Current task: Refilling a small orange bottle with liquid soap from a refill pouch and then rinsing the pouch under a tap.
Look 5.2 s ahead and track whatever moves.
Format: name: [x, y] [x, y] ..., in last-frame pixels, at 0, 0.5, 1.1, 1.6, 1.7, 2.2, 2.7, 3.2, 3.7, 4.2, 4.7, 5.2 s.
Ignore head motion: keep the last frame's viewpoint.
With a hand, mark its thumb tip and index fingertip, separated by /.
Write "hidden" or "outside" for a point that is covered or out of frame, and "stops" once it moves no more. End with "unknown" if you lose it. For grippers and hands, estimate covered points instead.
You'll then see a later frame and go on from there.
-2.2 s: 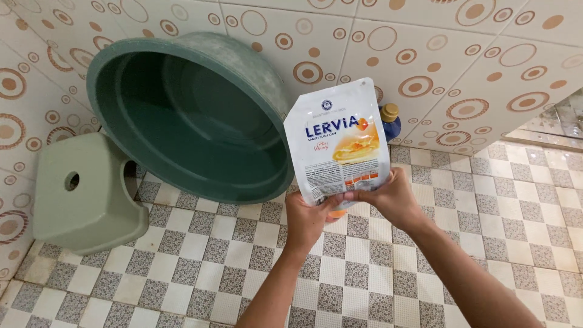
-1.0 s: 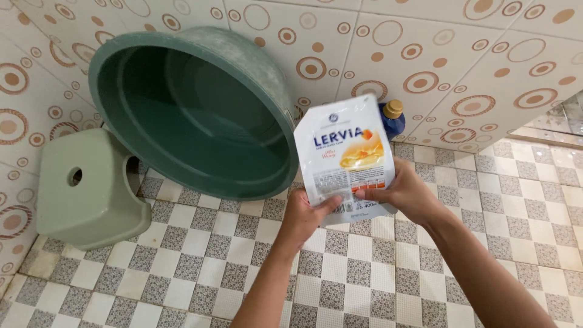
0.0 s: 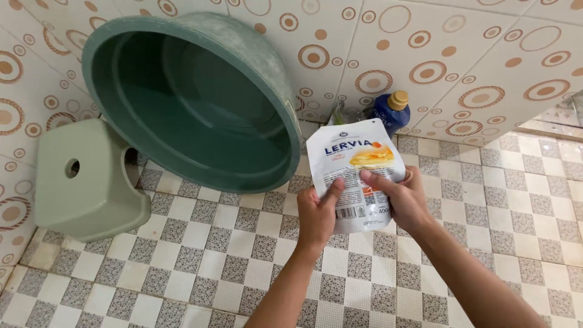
white Lervia soap refill pouch: [356, 175] [362, 173] [365, 183] [366, 185] [364, 184] [366, 190] [365, 202] [375, 208] [373, 212] [373, 230] [375, 234] [374, 247]
left hand: [342, 181]/[347, 188] [341, 195]/[346, 197] [343, 204]/[348, 205] [351, 189]/[353, 187] [346, 190]/[351, 192] [348, 211]/[353, 211] [349, 195]/[352, 195] [348, 202]/[352, 204] [346, 204]/[350, 203] [358, 219]/[356, 208] [360, 224]/[356, 204] [365, 236]/[360, 208]
right hand: [364, 176]/[362, 174] [382, 180]/[379, 178] [388, 190]/[380, 186] [373, 187]/[374, 186] [377, 186]/[375, 190] [386, 193]/[380, 189] [368, 189]/[368, 188] [385, 187]/[388, 195] [385, 186]/[383, 186] [385, 209]/[380, 190] [387, 196]/[387, 191] [391, 209]/[392, 204]

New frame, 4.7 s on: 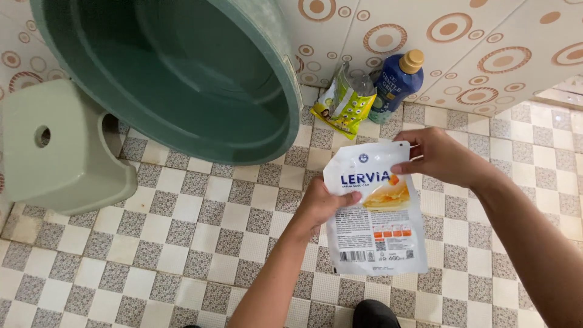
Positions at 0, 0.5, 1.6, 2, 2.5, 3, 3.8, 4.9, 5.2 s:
white Lervia soap refill pouch: [375, 209] [373, 221] [378, 209] [387, 207] [385, 207] [395, 208] stops
left hand: [360, 198]/[356, 176] [365, 210]/[360, 181] [368, 205]/[368, 193] [364, 194]/[370, 189] [370, 197]/[370, 187] [367, 189]/[370, 183] [365, 184]/[370, 177] [360, 178]/[368, 175] [358, 175]/[368, 176]
right hand: [391, 169]/[391, 163] [394, 182]/[395, 177] [387, 193]/[383, 181] [388, 184]/[384, 176] [383, 191]/[366, 175] [373, 184]/[366, 175] [370, 180]/[361, 169] [364, 176]/[365, 172] [361, 173]/[363, 168]

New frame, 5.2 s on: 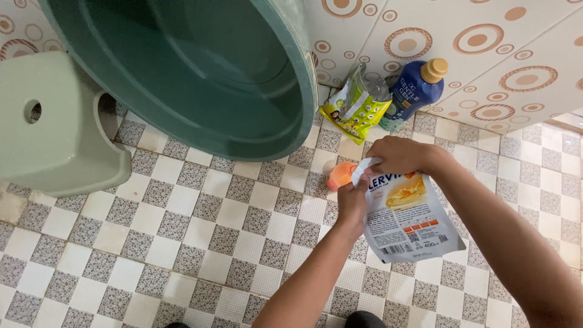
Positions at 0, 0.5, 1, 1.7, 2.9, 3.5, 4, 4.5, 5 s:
white Lervia soap refill pouch: [404, 210] [405, 215] [408, 211] [398, 207] outside hidden hidden hidden hidden
left hand: [366, 176]/[375, 177] [362, 173]/[372, 174] [360, 172]/[373, 175] [371, 188]/[374, 172] outside unknown
right hand: [371, 174]/[372, 169] [368, 172]/[369, 159] [363, 171]/[371, 159] [363, 168]/[361, 152] unknown

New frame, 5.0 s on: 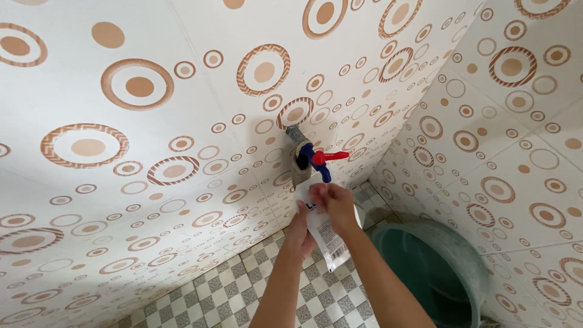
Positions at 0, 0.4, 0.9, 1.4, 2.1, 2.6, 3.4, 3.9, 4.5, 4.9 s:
white Lervia soap refill pouch: [325, 223] [339, 221] [343, 225] [354, 197] [372, 178] [381, 179] [344, 187] [329, 196] [347, 214] [348, 212]
left hand: [298, 204]/[316, 201] [300, 209]/[317, 205] [311, 197]/[330, 199] [335, 178]/[335, 181] [335, 189]/[333, 191] [329, 184]/[326, 178] [311, 195]/[302, 192] [350, 204]/[349, 187] [318, 189]/[334, 191] [315, 180]/[342, 183]
right hand: [319, 192]/[313, 187] [303, 209]/[308, 205] [330, 203]/[331, 190] [364, 191]/[365, 187] [376, 184]/[377, 176] [384, 185]/[388, 178] [325, 207]/[330, 194] [327, 223]/[329, 210] [331, 207]/[338, 185] [324, 209]/[327, 186]

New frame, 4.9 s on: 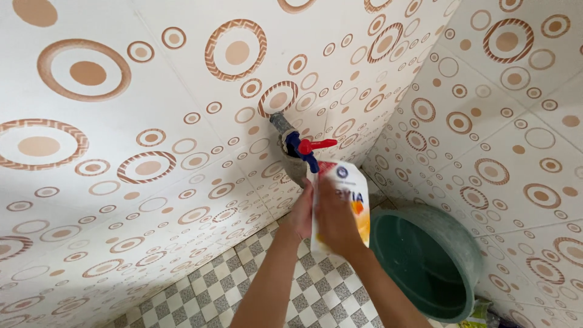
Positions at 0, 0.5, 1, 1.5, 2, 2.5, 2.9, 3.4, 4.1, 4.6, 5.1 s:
white Lervia soap refill pouch: [343, 208] [340, 186] [350, 180] [352, 180] [361, 171] [367, 162] [363, 164] [362, 162] [372, 172] [367, 165] [367, 166]
left hand: [308, 178]/[336, 179] [327, 170]/[328, 172] [327, 184]/[328, 185] [327, 186]/[327, 184] [322, 190]/[324, 188] [339, 195]/[336, 193] [336, 197]/[334, 190] [336, 197]/[334, 186] [335, 191]/[336, 188] [328, 183]/[331, 182] [326, 185]/[328, 185]
right hand: [318, 207]/[320, 184] [359, 203]/[370, 191] [361, 196]/[364, 191] [366, 194]/[370, 190] [368, 193]/[371, 192] [366, 191]/[371, 186] [353, 193]/[363, 184] [354, 189]/[363, 183] [353, 195]/[363, 190] [345, 189]/[355, 183] [346, 191]/[359, 185]

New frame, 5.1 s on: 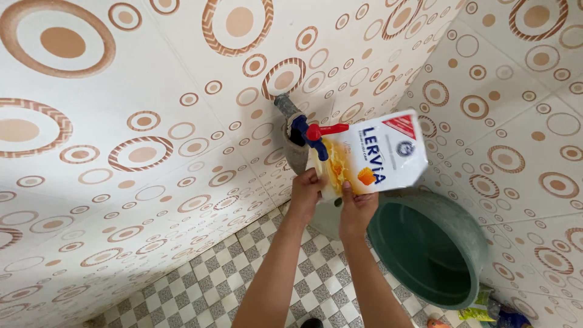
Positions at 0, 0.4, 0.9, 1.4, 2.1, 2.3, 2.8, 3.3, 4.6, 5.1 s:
white Lervia soap refill pouch: [368, 155] [348, 169] [319, 207] [312, 214] [309, 214] [311, 215] [324, 214] [329, 211] [313, 208] [328, 211]
left hand: [325, 176]/[328, 175] [323, 194]/[323, 189] [310, 202]/[303, 193] [304, 210]/[297, 202] [300, 207]/[296, 200] [299, 202]/[294, 200] [316, 173]/[314, 174] [324, 171]/[326, 168] [306, 189]/[309, 189] [321, 171]/[318, 176]
right hand: [347, 181]/[359, 175] [349, 191]/[347, 189] [331, 206]/[331, 196] [314, 180]/[314, 176] [321, 173]/[319, 164] [322, 167]/[323, 169] [329, 174]/[326, 169] [333, 180]/[332, 175] [315, 164]/[313, 163] [328, 177]/[324, 166]

